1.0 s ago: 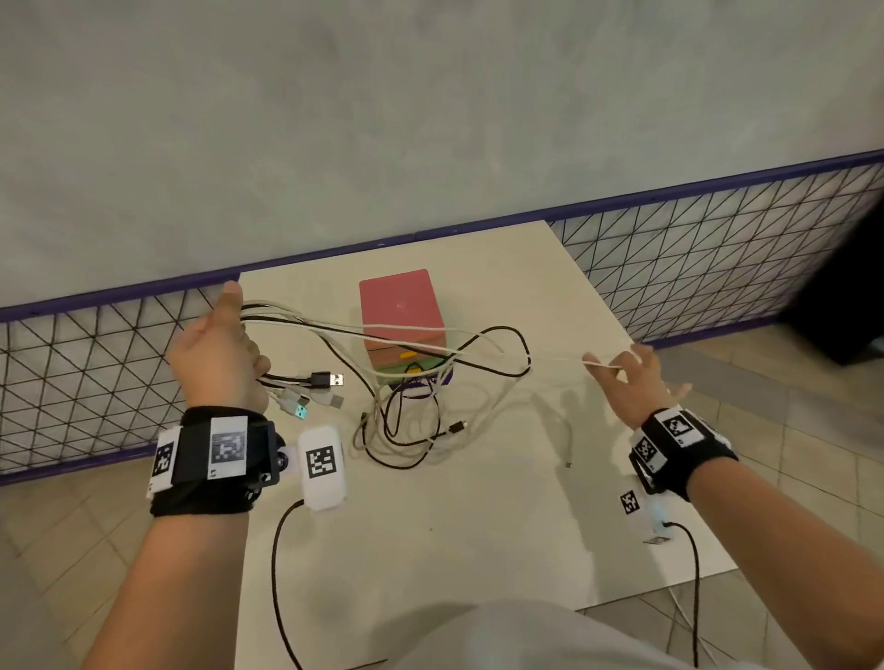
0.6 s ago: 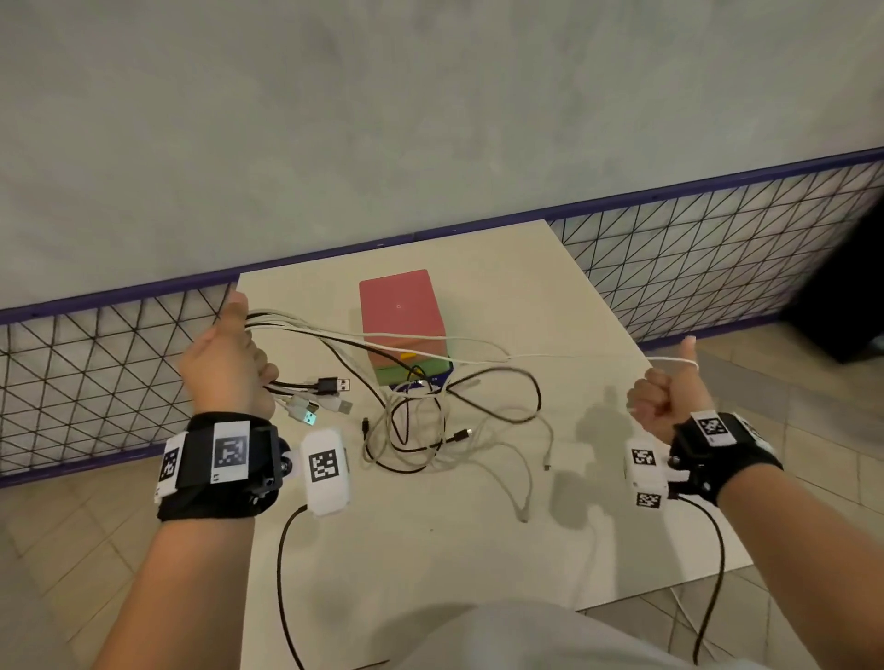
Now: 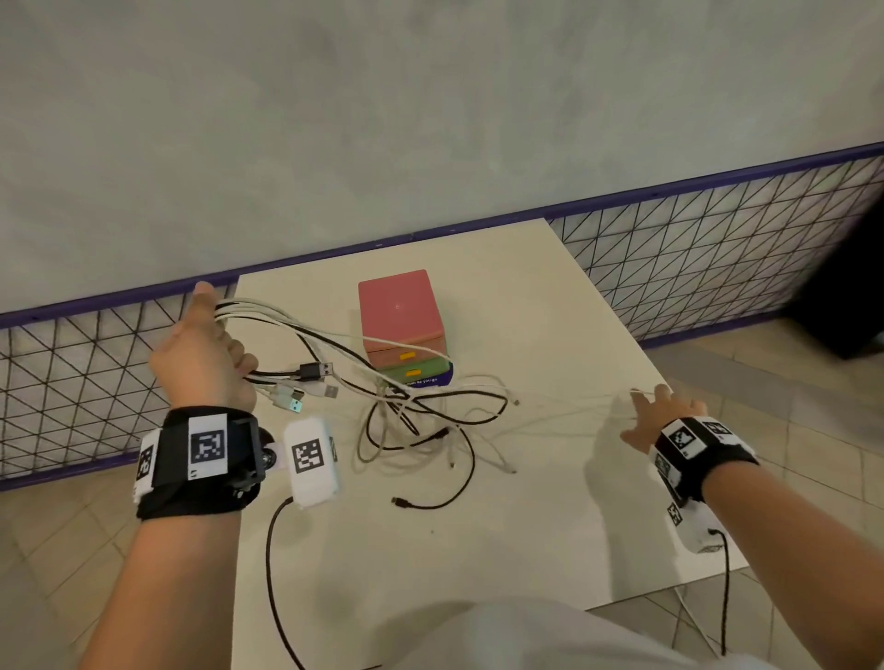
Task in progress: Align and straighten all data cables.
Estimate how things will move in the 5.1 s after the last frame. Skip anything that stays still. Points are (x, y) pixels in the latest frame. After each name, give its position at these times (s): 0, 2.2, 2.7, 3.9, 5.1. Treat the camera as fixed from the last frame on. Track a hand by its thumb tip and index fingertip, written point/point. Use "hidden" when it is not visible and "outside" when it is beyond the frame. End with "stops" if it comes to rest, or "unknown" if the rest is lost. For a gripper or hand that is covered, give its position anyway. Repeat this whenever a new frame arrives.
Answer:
bundle of black and white data cables: (387, 394) (361, 425) (394, 429) (412, 376) (427, 403)
left hand: (206, 282)/(219, 307) (176, 345)/(190, 345) (284, 211)/(262, 251) (229, 210)/(229, 239) (418, 288)/(418, 338)
right hand: (622, 428)/(636, 394) (697, 342)/(695, 392) (519, 354)/(536, 328) (557, 361)/(566, 392) (383, 299)/(368, 325)

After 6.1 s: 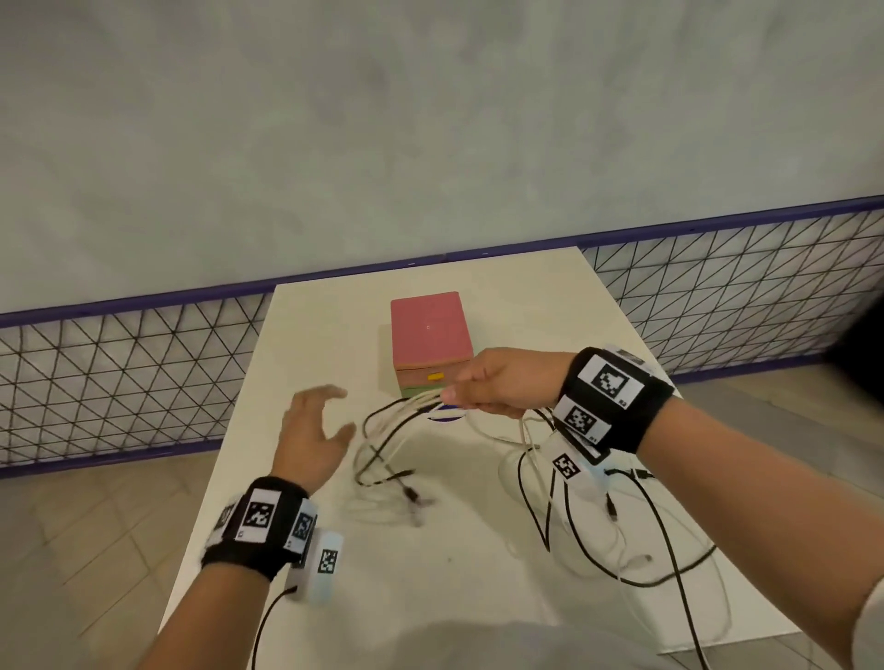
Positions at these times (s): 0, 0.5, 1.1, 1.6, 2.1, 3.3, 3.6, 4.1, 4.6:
bundle of black and white data cables: (477, 414) (473, 400) (478, 395) (484, 410) (486, 416) (477, 436) (472, 439) (472, 438) (461, 434)
left hand: (347, 419)/(353, 404) (442, 368)/(407, 411) (436, 351)/(405, 396) (457, 368)/(454, 392) (446, 370)/(432, 401) (428, 385)/(385, 418) (427, 398)/(383, 428) (433, 395)/(385, 423) (397, 384)/(353, 414)
right hand: (439, 394)/(480, 403) (485, 396)/(476, 404) (529, 350)/(543, 370) (500, 373)/(504, 374) (485, 393)/(475, 390) (492, 414)/(505, 358) (484, 400)/(488, 421) (601, 336)/(593, 298) (588, 415)/(622, 436)

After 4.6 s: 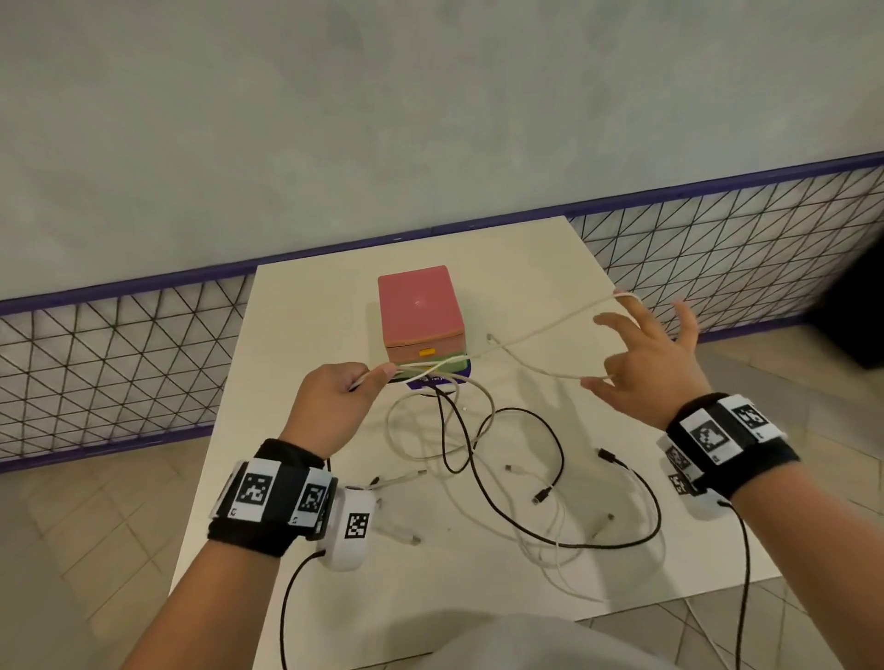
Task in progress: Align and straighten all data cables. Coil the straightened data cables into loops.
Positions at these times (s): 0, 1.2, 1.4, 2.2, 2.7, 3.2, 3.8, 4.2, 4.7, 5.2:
bundle of black and white data cables: (456, 407) (473, 401) (483, 406) (461, 333) (456, 369) (433, 371) (441, 342) (429, 346) (428, 363) (430, 324)
left hand: (390, 361)/(346, 392) (425, 347)/(388, 384) (457, 341)/(445, 386) (311, 285)/(308, 338) (449, 341)/(447, 384) (378, 385)/(399, 404) (319, 283)/(283, 321) (287, 273)/(248, 306) (365, 295)/(340, 325) (410, 288)/(417, 349)
right hand: (581, 383)/(615, 402) (512, 366)/(510, 335) (439, 337)/(444, 379) (611, 368)/(621, 392) (420, 391)/(407, 354) (439, 344)/(486, 373) (556, 369)/(593, 385) (588, 400)/(615, 433) (570, 482)/(579, 405) (422, 336)/(429, 345)

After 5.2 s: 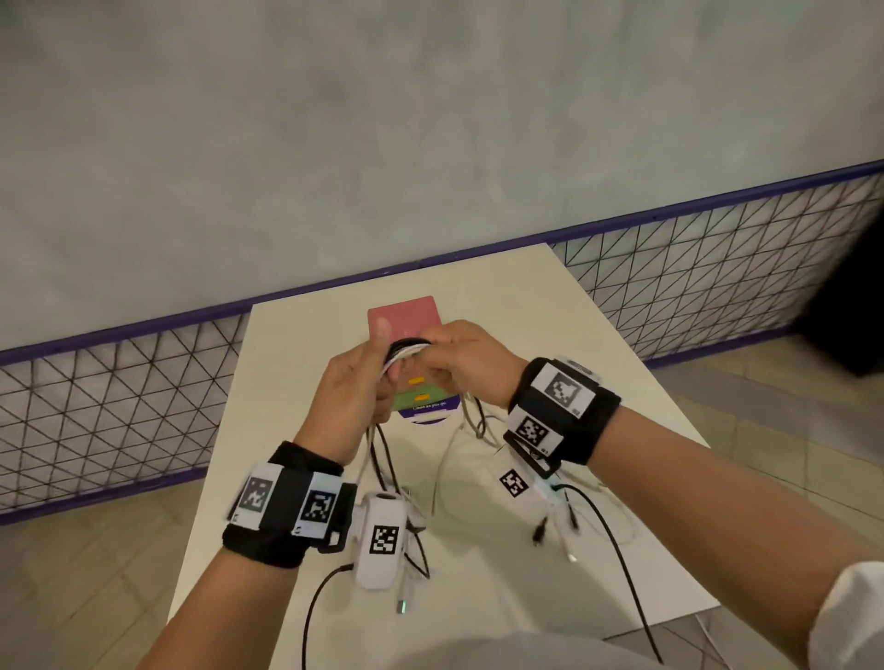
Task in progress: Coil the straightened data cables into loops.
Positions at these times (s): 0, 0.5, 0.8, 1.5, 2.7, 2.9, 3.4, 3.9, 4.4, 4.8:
bundle of black and white data cables: (407, 352) (491, 283) (457, 384) (473, 349) (517, 386) (536, 396) (479, 447) (481, 459) (437, 406) (436, 402)
left hand: (385, 320)/(395, 376) (402, 410)/(368, 451) (439, 415)/(421, 450) (413, 409)/(408, 440) (440, 428)/(447, 450) (444, 439)/(438, 462) (429, 445)/(423, 469) (442, 359)/(459, 419) (395, 335)/(385, 383) (378, 320)/(408, 356)
right hand: (402, 364)/(408, 372) (558, 256)/(562, 265) (468, 412)/(432, 342) (497, 359)/(498, 338) (413, 504)/(446, 468) (438, 446)/(428, 420) (433, 404)/(470, 428) (422, 407)/(434, 423) (390, 439)/(427, 463) (411, 439)/(436, 454)

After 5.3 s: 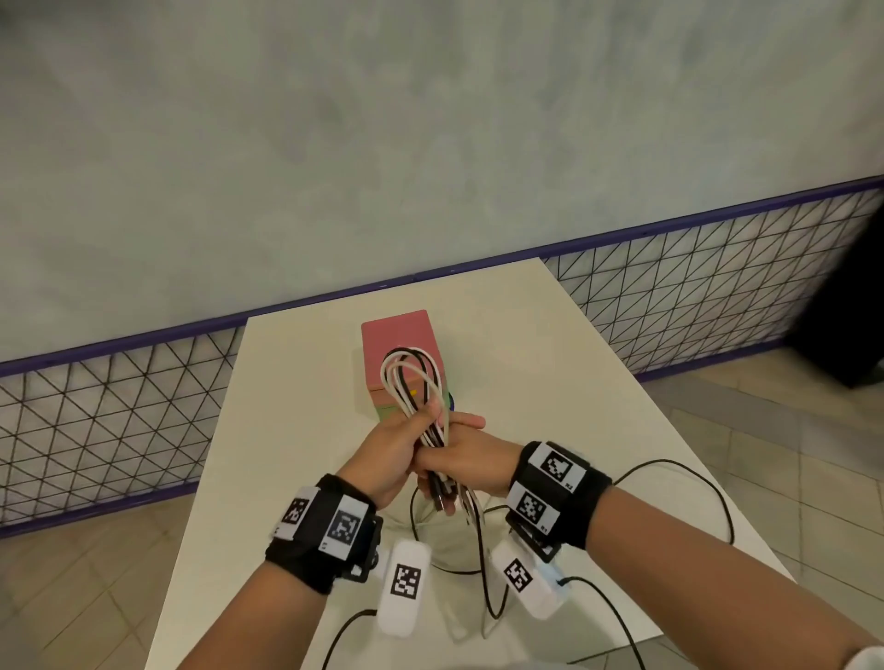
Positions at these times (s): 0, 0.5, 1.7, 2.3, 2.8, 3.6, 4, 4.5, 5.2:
bundle of black and white data cables: (428, 414) (424, 425) (442, 442) (441, 449) (401, 436) (408, 424) (453, 444) (440, 436) (439, 451)
left hand: (441, 397)/(470, 427) (448, 411)/(461, 443) (473, 443)/(472, 464) (477, 419)/(463, 470) (349, 352)/(378, 400) (385, 379)/(421, 439) (482, 450)/(452, 481) (457, 445)/(432, 471) (461, 459)/(436, 487)
right hand: (417, 464)/(424, 482) (410, 477)/(417, 489) (425, 370)/(424, 369) (427, 370)/(433, 358) (418, 475)/(418, 486) (391, 420)/(415, 409) (420, 420)/(455, 382) (443, 421)/(439, 419) (436, 361)/(437, 408)

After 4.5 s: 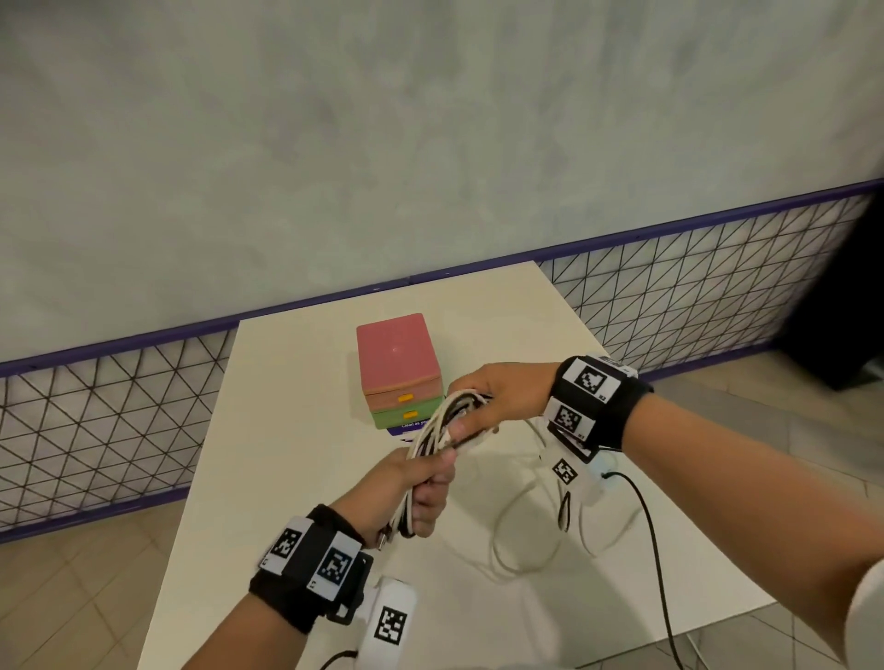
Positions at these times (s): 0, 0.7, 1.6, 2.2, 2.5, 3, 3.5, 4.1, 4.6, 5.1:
bundle of black and white data cables: (439, 442) (439, 458) (434, 456) (424, 435) (385, 406) (375, 409) (340, 411) (405, 437) (451, 483) (454, 484)
left hand: (457, 451)/(431, 478) (462, 466)/(435, 494) (475, 465)/(453, 490) (456, 435)/(466, 437) (413, 390)/(417, 423) (402, 384)/(402, 419) (345, 358)/(350, 399) (403, 414)/(411, 464) (462, 530)/(449, 523) (460, 524)/(448, 510)
right hand: (442, 426)/(439, 425) (436, 366)/(436, 413) (428, 377)/(444, 383) (413, 355)/(424, 358) (403, 484)/(402, 492) (458, 511)/(453, 451) (429, 486)/(439, 486) (404, 433)/(410, 417) (425, 452)/(435, 405) (428, 424)/(438, 435)

